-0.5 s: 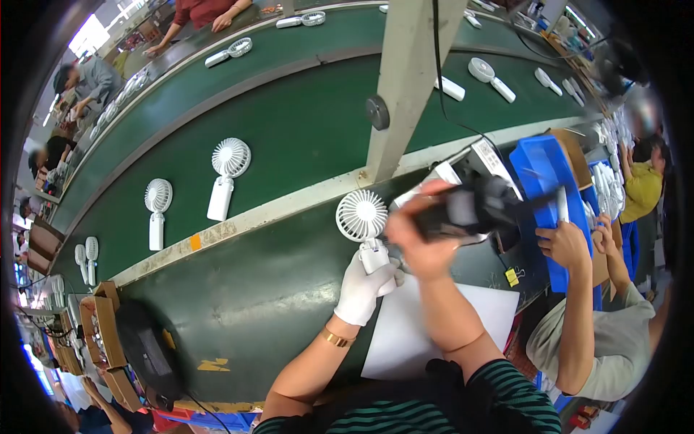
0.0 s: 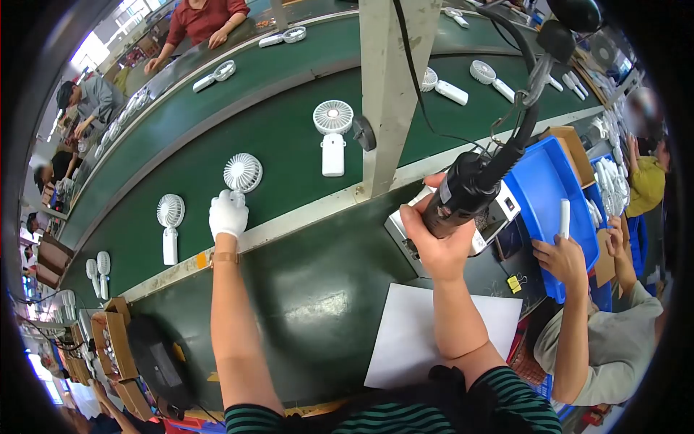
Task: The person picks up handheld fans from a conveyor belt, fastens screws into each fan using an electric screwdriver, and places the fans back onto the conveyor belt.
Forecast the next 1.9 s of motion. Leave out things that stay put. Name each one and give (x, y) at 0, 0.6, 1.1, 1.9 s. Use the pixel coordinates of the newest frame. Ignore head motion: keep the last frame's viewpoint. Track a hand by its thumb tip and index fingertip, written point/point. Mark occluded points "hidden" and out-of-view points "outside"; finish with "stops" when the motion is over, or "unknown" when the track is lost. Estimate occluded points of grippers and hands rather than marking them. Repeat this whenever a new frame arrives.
white handheld fan: (239, 187) (357, 256) (348, 258) (356, 259)
black electric screwdriver: (460, 195) (442, 200) (413, 233) (457, 199)
left hand: (243, 197)/(233, 195) (380, 268)/(380, 261) (372, 270)/(374, 257) (390, 282)/(382, 265)
right hand: (408, 212)/(431, 180) (386, 227)/(403, 191) (355, 261)/(362, 235) (394, 221)/(416, 193)

